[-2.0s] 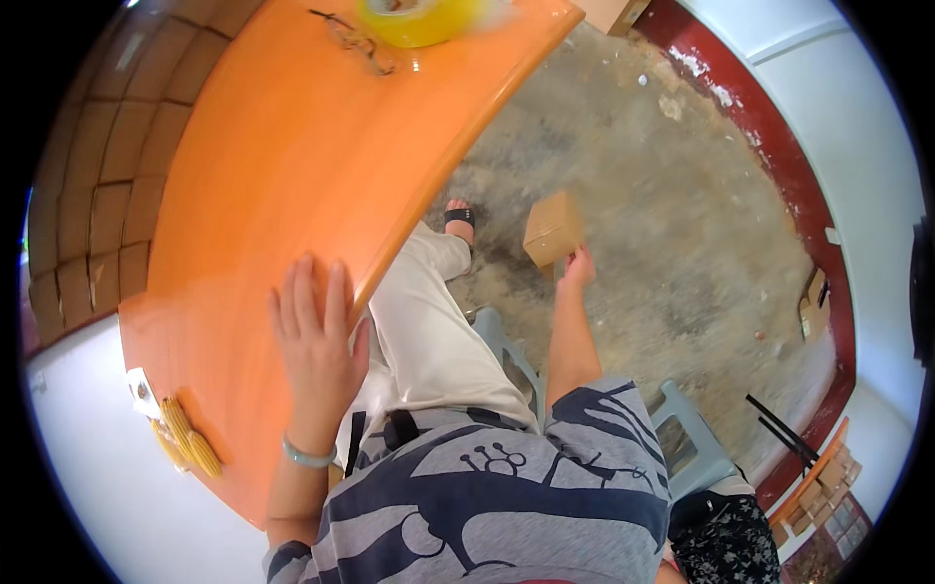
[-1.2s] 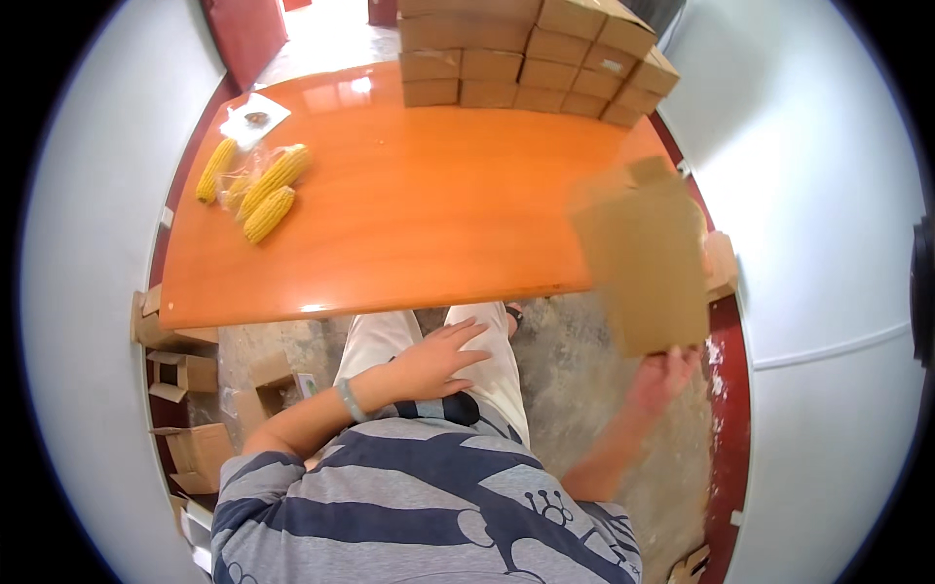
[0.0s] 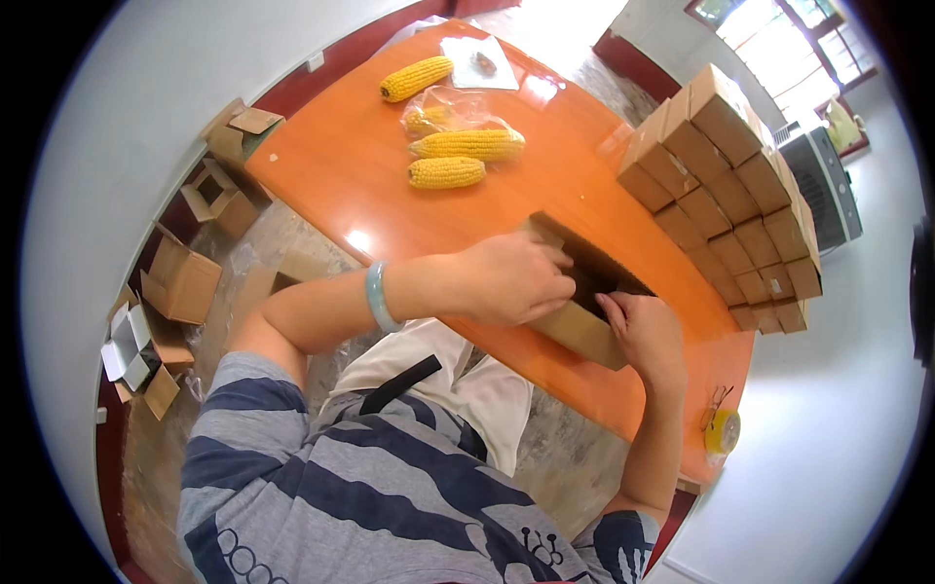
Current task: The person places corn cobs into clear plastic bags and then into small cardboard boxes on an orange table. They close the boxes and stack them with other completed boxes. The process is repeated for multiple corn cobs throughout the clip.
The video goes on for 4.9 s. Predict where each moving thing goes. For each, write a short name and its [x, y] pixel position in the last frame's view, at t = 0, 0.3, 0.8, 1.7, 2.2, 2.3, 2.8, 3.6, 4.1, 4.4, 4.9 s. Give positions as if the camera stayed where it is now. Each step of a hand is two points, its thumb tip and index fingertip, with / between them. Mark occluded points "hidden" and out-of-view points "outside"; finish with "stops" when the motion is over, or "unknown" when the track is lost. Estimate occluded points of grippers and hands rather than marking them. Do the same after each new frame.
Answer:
small brown cardboard box: [584, 292] [572, 276] [567, 275] [555, 281] [553, 280] [553, 280] [553, 280] [553, 280] [553, 280] [556, 304] [568, 299]
short corn piece in clear plastic: [430, 120] [430, 120] [430, 120] [430, 120] [452, 113] [450, 112] [473, 119] [555, 334] [596, 269] [540, 272] [544, 281]
medium stubby yellow corn cob: [446, 174] [446, 174] [446, 174] [454, 213] stops
left hand: [555, 303]/[548, 290] [520, 330]/[513, 301] [504, 303]/[519, 277] [446, 199]/[445, 174] [448, 122]/[444, 92] [443, 129]/[441, 104] [472, 85]/[500, 96] [557, 354]/[580, 268] [484, 278]/[510, 231] [479, 296]/[507, 282] [504, 335]/[529, 313]
right hand: [597, 302]/[607, 307] [611, 313]/[630, 294] [621, 310]/[643, 286] [624, 340]/[635, 315] [621, 347]/[634, 321] [621, 345]/[634, 319] [624, 328]/[643, 293] [550, 363]/[588, 293] [603, 278]/[607, 262] [543, 266]/[542, 267] [518, 289]/[521, 268]

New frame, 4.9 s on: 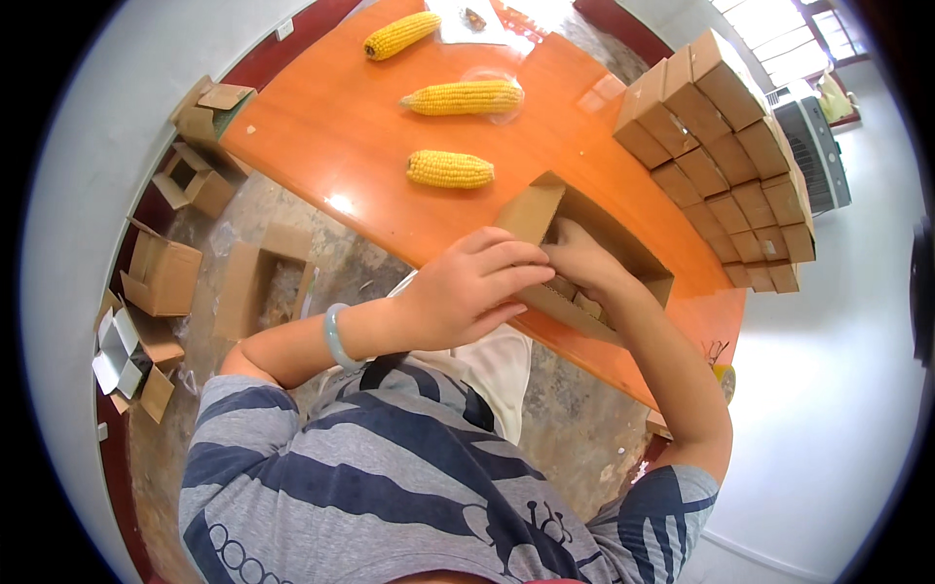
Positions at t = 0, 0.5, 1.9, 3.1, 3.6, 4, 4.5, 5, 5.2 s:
long pointed yellow corn cob: [463, 98] [473, 97] [419, 64] [402, 56] stops
clear plastic bag: [494, 95] [494, 95] [593, 132] [328, 236] [284, 291] [280, 295] [278, 300] hidden hidden
left hand: [518, 300]/[545, 277] [465, 93]/[466, 70] [423, 81]/[412, 50] [300, 247]/[296, 240] [273, 300]/[265, 293] [264, 305]/[265, 300] [261, 309]/[261, 310] [308, 334]/[312, 343] [324, 326]/[325, 333]
right hand: [523, 249]/[523, 227] [588, 241]/[588, 214] [605, 132]/[594, 137] [452, 246]/[423, 214] [528, 256]/[505, 236] [529, 245]/[503, 225] [534, 243]/[510, 225] [503, 205]/[508, 196] [530, 184]/[537, 169]

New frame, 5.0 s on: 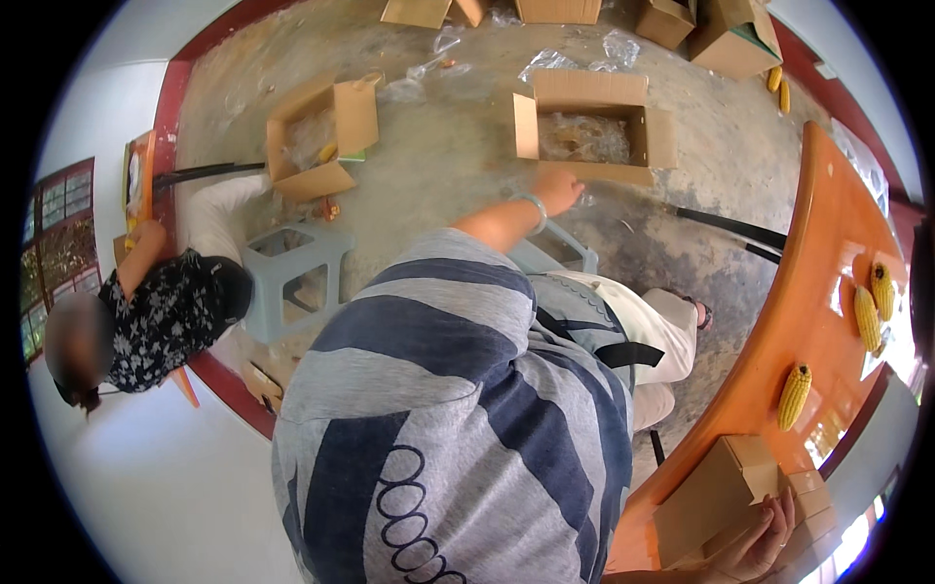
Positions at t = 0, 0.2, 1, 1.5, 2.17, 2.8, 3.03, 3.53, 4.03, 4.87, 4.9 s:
medium stubby yellow corn cob: [795, 397] [795, 397] [795, 397] [811, 390] [794, 491] [767, 494] [771, 496] [778, 514] [758, 557] outside [689, 582]
clear plastic bag: hidden hidden hidden hidden [906, 353] [901, 314] [894, 325] hidden [804, 532] outside outside
left hand: [580, 188]/[569, 192] [598, 211]/[588, 210] [665, 265]/[670, 269] [679, 287]/[684, 290] [857, 342]/[857, 343] [880, 321]/[878, 324] [896, 305]/[895, 308] unknown
right hand: [778, 504]/[779, 492] [782, 502]/[788, 494] [809, 400]/[818, 392] [798, 398]/[821, 378] [786, 486]/[800, 475] [757, 495]/[781, 478] [762, 495]/[785, 478] [770, 510]/[785, 495] [745, 551]/[782, 531] [670, 578]/[728, 570] [668, 571]/[726, 568]

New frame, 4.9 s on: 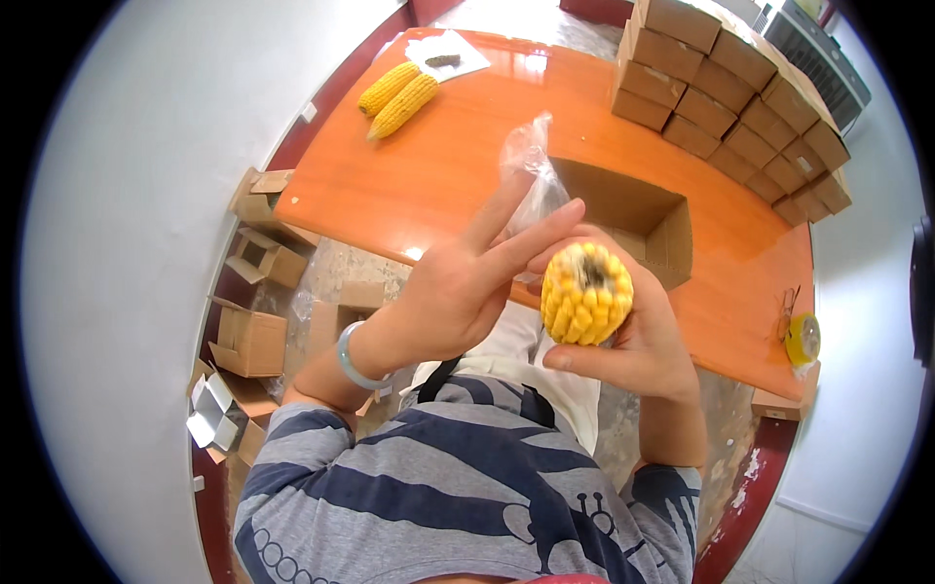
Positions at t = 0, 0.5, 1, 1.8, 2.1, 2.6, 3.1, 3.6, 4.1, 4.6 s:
medium stubby yellow corn cob: [586, 293] [645, 275] [687, 276] [654, 239] [623, 243] [612, 238] [553, 206] [602, 250] [658, 324] [625, 207]
clear plastic bag: [532, 175] [587, 206] [620, 222] [649, 210] [630, 222] [629, 235] [582, 208] [618, 240] [657, 315] [622, 208]
left hand: [492, 255]/[557, 193] [520, 218]/[511, 150] [553, 210]/[550, 203] [576, 294]/[593, 269] [555, 212]/[564, 163] [571, 249]/[612, 242] [508, 197]/[606, 221] [586, 313]/[595, 226] [586, 357]/[615, 247] [534, 254]/[536, 208]
right hand: [545, 348]/[553, 238] [595, 310]/[618, 237] [643, 291]/[677, 233] [633, 260]/[679, 215] [619, 286]/[653, 223] [586, 285]/[658, 236] [596, 302]/[606, 293] [588, 311]/[639, 244] [599, 357]/[634, 291] [644, 246]/[644, 206]

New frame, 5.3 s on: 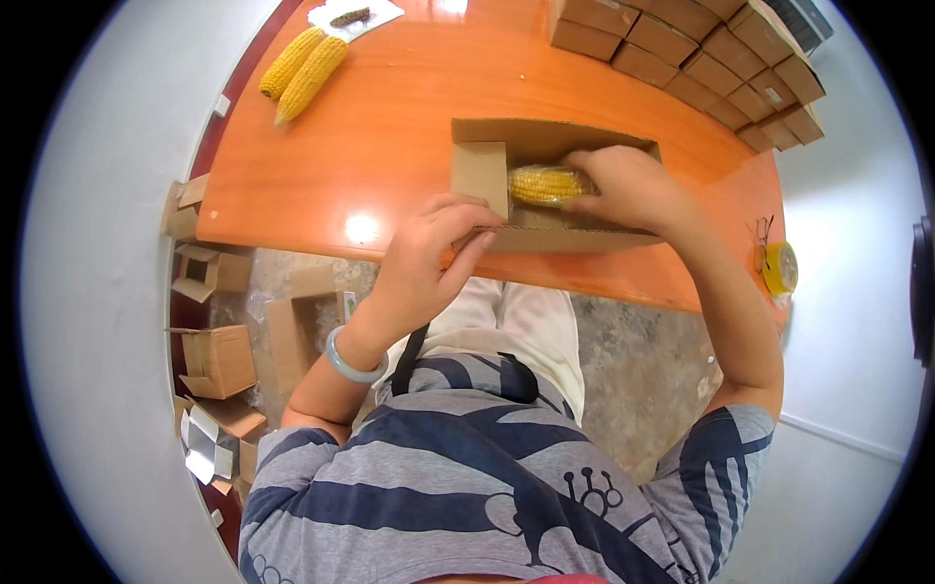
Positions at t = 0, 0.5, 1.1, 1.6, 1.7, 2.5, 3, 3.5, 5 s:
small brown cardboard box: [555, 185] [563, 189] [565, 195] [557, 196] [554, 194] [552, 188] [565, 192] [574, 194] [594, 209]
clear plastic bag: [555, 187] [580, 184] [580, 184] hidden hidden hidden hidden hidden hidden
left hand: [481, 234]/[493, 222] [485, 228]/[483, 218] [473, 208]/[476, 198] [474, 218]/[482, 165] [476, 225]/[482, 181] [491, 249]/[491, 204] [472, 235]/[479, 184] [463, 227]/[473, 179] [445, 192]/[438, 141]
right hand: [576, 200]/[577, 171] [658, 200]/[661, 176] [609, 212]/[626, 173] [615, 211]/[621, 177] [615, 212]/[617, 191] [613, 229]/[614, 201] [591, 260]/[607, 221] [581, 261]/[605, 213] [617, 284]/[637, 226]

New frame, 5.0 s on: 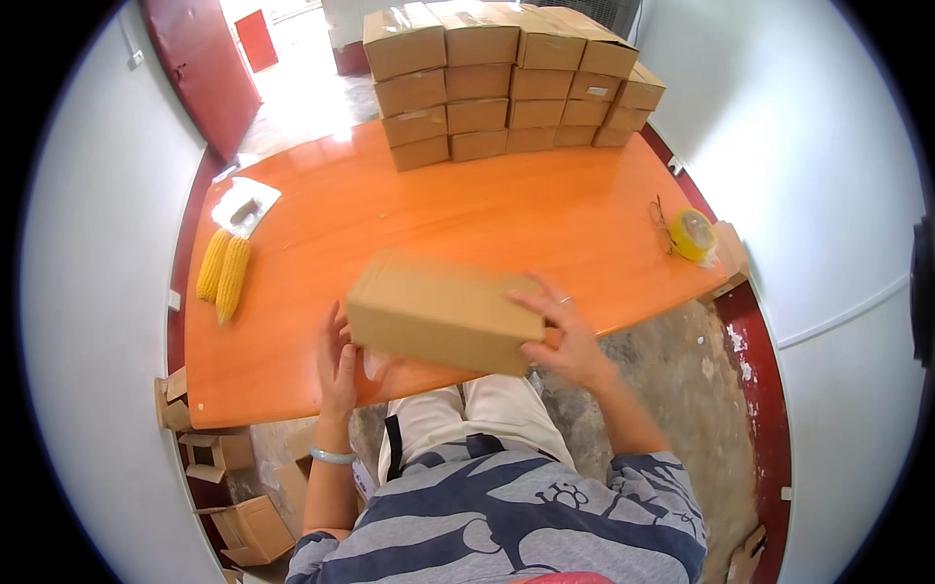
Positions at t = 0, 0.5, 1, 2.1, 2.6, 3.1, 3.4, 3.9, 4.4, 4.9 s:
small brown cardboard box: [444, 315] [699, 65] [683, 54] [463, 285] [468, 283] [470, 286] [465, 262] [701, 142] [666, 67] [645, 64]
left hand: [354, 343]/[337, 304] [372, 346]/[361, 312] [368, 349]/[367, 327] [448, 302]/[454, 281] [457, 320]/[450, 290] [426, 277]/[433, 238] [417, 234]/[420, 212] [396, 342]/[396, 319] [394, 351]/[393, 327] [404, 352]/[401, 329]
right hand: [516, 353]/[512, 297] [730, 114]/[743, 105] [720, 76]/[707, 86] [533, 315]/[516, 274] [500, 322]/[490, 257] [513, 331]/[517, 266] [508, 311]/[523, 246] [711, 161]/[750, 151] [680, 59]/[691, 86] [663, 61]/[675, 90]

